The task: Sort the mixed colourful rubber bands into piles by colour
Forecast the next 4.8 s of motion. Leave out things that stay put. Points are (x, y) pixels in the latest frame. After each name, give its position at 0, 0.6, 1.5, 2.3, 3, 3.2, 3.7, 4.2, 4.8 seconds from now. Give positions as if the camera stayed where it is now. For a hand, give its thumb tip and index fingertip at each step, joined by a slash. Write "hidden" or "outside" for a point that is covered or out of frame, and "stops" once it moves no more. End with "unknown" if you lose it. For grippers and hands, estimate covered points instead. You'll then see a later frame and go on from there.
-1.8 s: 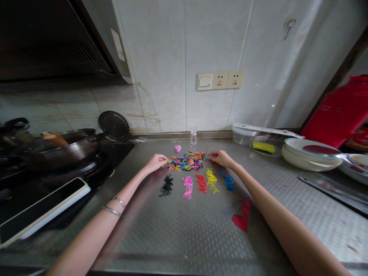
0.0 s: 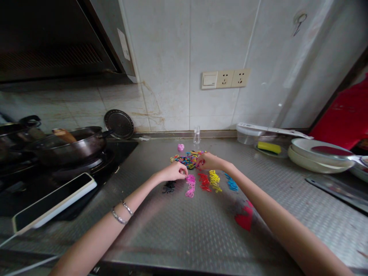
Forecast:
black rubber band: hidden hidden (202, 160) (168, 176) hidden hidden hidden hidden hidden
black rubber band: hidden hidden hidden hidden hidden hidden (171, 164) (170, 171) (171, 173)
red rubber band: hidden hidden hidden hidden hidden hidden (206, 162) (204, 166) (199, 170)
left hand: (187, 177)/(188, 178) (184, 165)/(184, 167) (176, 161)/(176, 163) (171, 159)/(172, 161) (172, 164)/(172, 164) (172, 166)/(172, 165) (171, 165)/(171, 166) (169, 172)/(169, 172) (170, 172)/(170, 173)
right hand: (202, 167)/(198, 169) (202, 165)/(196, 168) (206, 163)/(202, 166) (172, 175)/(169, 176) (206, 163)/(203, 165) (206, 164)/(203, 165) (208, 164)/(205, 165) (208, 167)/(203, 167) (203, 169)/(198, 168)

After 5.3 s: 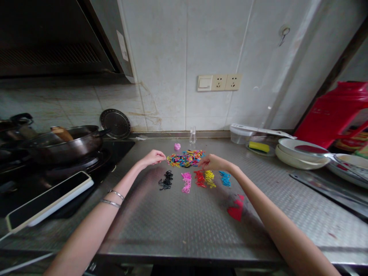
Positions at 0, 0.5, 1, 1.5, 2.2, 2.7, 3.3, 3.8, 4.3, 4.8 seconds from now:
left hand: (167, 159)/(166, 160) (165, 162)/(167, 162) (166, 162)/(167, 162) (171, 164)/(172, 162) (174, 159)/(174, 160) (193, 166)/(193, 167) (187, 159)/(188, 159) (163, 152)/(163, 152) stops
right hand: (205, 168)/(198, 167) (204, 163)/(200, 163) (205, 163)/(200, 163) (205, 167)/(198, 167) (208, 160)/(203, 159) (212, 159)/(207, 158) (212, 158)/(209, 157) unknown

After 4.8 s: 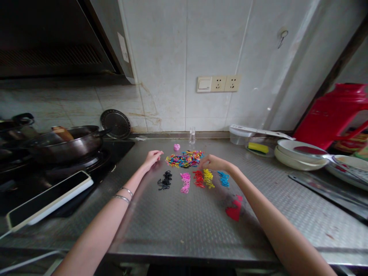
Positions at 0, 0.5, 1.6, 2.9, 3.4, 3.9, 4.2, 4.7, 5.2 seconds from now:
blue rubber band: hidden hidden (202, 162) (210, 157) (219, 167) (219, 167) (219, 167) hidden hidden
pink rubber band: hidden hidden hidden hidden hidden hidden (165, 160) (184, 172) hidden
left hand: (163, 152)/(164, 154) (166, 157)/(166, 158) (169, 162)/(169, 163) (168, 155)/(168, 156) (166, 161)/(167, 161) (166, 161)/(165, 162) (166, 160)/(165, 161) (184, 172)/(183, 172) (179, 160)/(178, 163)
right hand: (203, 167)/(200, 170) (204, 163)/(200, 164) (205, 163)/(202, 164) (214, 161)/(212, 162) (224, 162)/(222, 164) (222, 161)/(220, 162) (220, 159)/(218, 161) (202, 165)/(202, 165) (202, 164)/(202, 164)

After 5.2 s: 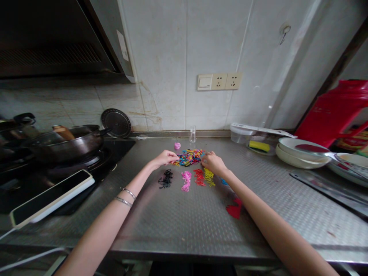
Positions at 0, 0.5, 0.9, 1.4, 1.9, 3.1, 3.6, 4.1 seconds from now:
pink rubber band: hidden (201, 157) (181, 167) (181, 173) hidden hidden hidden hidden
yellow rubber band: hidden hidden hidden hidden (169, 162) (209, 171) hidden hidden
left hand: (179, 159)/(178, 162) (168, 152)/(168, 156) (170, 155)/(169, 158) (171, 159)/(170, 160) (169, 163)/(170, 163) (208, 171)/(207, 170) (182, 155)/(182, 157) (177, 157)/(178, 159)
right hand: (202, 162)/(203, 163) (203, 159)/(202, 160) (182, 167)/(181, 169) (177, 173)/(176, 174) (202, 154)/(200, 155) (209, 153)/(208, 154) (208, 155)/(204, 153) (207, 155)/(202, 152)

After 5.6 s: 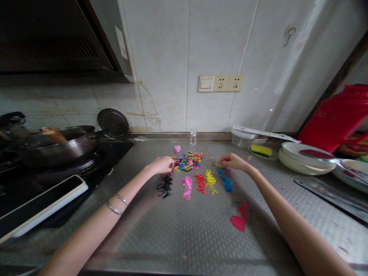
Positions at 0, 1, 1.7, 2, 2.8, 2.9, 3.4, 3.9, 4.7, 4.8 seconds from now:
red rubber band: (173, 166) (200, 179) hidden hidden hidden hidden hidden hidden hidden hidden
blue rubber band: hidden hidden hidden (205, 160) (221, 168) (221, 170) (221, 170) hidden hidden hidden
left hand: (171, 169)/(172, 169) (198, 181)/(200, 180) (167, 156)/(168, 158) (169, 158)/(170, 159) (172, 168)/(173, 169) (171, 168)/(172, 169) (173, 167)/(174, 170) (201, 172)/(203, 173) (163, 156)/(164, 152) (163, 156)/(164, 152)
right hand: (223, 164)/(220, 165) (208, 164)/(204, 162) (203, 164)/(201, 163) (207, 161)/(204, 161) (225, 166)/(222, 167) (225, 165)/(222, 166) (224, 164)/(221, 165) (222, 164)/(220, 166) (208, 165)/(203, 162) (206, 166)/(200, 164)

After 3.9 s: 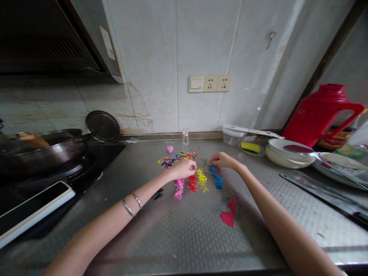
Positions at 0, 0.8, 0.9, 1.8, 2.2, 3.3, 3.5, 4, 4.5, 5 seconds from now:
pink rubber band: hidden hidden hidden hidden (196, 157) (189, 162) (180, 169) (180, 175) hidden hidden
left hand: (192, 171)/(194, 172) (155, 157)/(156, 153) (155, 157)/(156, 154) (155, 159)/(157, 155) (155, 159)/(157, 156) (158, 159)/(160, 158) (163, 162)/(163, 162) (167, 170)/(169, 171) stops
right hand: (213, 163)/(211, 165) (200, 164)/(195, 162) (197, 166)/(192, 163) (195, 162)/(193, 161) (197, 160)/(195, 156) (190, 164)/(187, 160) (184, 171)/(179, 168) (184, 174)/(176, 171) (187, 168)/(181, 166) (191, 169)/(187, 167)

